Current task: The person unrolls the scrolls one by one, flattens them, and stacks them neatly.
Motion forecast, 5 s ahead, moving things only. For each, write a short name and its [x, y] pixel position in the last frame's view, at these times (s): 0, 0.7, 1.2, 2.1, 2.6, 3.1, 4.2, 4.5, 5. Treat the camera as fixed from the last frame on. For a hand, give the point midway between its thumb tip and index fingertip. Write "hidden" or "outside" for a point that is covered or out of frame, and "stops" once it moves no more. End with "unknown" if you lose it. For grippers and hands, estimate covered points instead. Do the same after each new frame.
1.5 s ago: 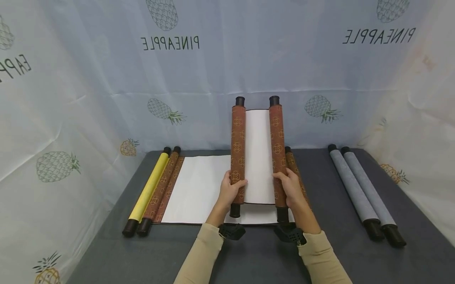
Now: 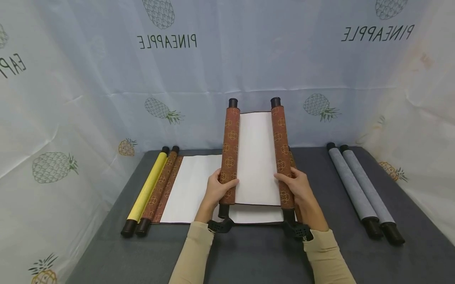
left hand: [233, 174] [228, 169] [228, 170] [225, 171] [222, 168] [223, 168] [219, 173] [214, 170] [216, 170]
right hand: [279, 172] [283, 168] [285, 168] [291, 169] [289, 169] [290, 168] [293, 172] [293, 172] [297, 170]

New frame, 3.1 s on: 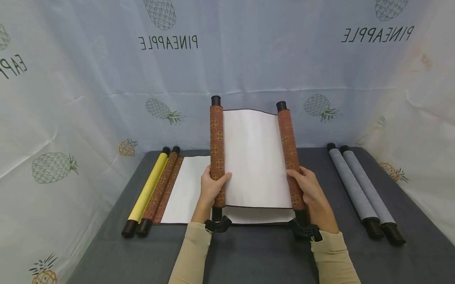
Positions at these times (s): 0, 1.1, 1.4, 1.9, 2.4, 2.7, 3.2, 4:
reddish-brown patterned scroll: [254, 159] [256, 162] [254, 162] [252, 161] [254, 162] [255, 162] [256, 162] [256, 168]
left hand: [224, 169] [220, 173] [215, 171] [216, 170] [216, 170] [217, 171] [216, 171] [210, 171]
right hand: [291, 168] [294, 173] [294, 172] [297, 170] [303, 169] [307, 169] [309, 170] unknown

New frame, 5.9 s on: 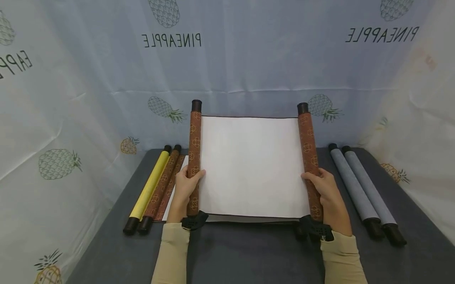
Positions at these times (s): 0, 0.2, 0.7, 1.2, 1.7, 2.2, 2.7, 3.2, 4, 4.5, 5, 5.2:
left hand: [199, 169] [199, 170] [193, 167] [193, 166] [193, 167] [191, 169] [188, 169] [186, 165] [186, 169] [186, 169] [180, 168] [177, 167]
right hand: [313, 171] [310, 172] [309, 171] [312, 171] [312, 169] [318, 170] [318, 170] [322, 171] [324, 173] [328, 172] [327, 170] [329, 168]

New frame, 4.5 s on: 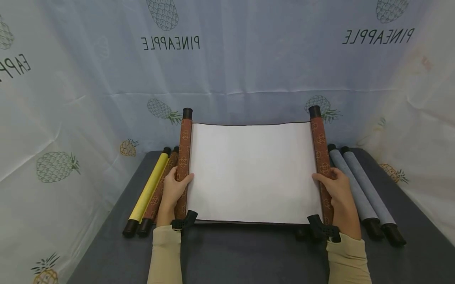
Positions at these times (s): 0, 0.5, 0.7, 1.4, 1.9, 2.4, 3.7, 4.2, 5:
left hand: [185, 171] [179, 169] [176, 168] [178, 165] [178, 168] [173, 169] [175, 168] [172, 171] [172, 171]
right hand: [327, 172] [326, 171] [327, 168] [331, 166] [330, 171] [329, 170] [336, 169] stops

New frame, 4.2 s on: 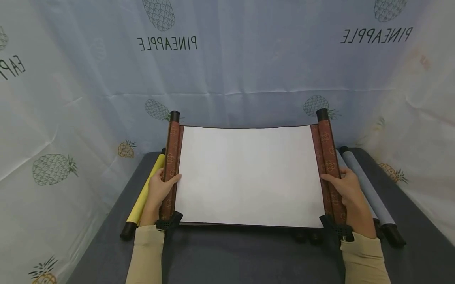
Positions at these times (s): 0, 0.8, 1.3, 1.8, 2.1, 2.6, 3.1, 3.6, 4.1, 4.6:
reddish-brown patterned scroll: [249, 175] [249, 174] [249, 174] [250, 177] [251, 182] [249, 186] [250, 186] [245, 187] stops
left hand: [170, 172] [170, 172] [168, 169] [169, 171] [173, 175] [175, 180] [177, 180] [171, 180] stops
right hand: [335, 174] [334, 172] [335, 170] [338, 173] [334, 178] [330, 182] [327, 185] [322, 184] [318, 187] [320, 188]

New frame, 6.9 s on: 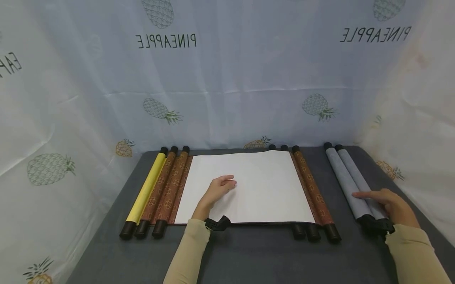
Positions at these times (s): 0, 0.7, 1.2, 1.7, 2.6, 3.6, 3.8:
gray scroll: [354, 184] [354, 184] hidden hidden [266, 155] [251, 160] [251, 160]
left hand: [234, 181] [233, 180] [232, 180] [234, 179] [250, 174] [248, 177] [245, 175]

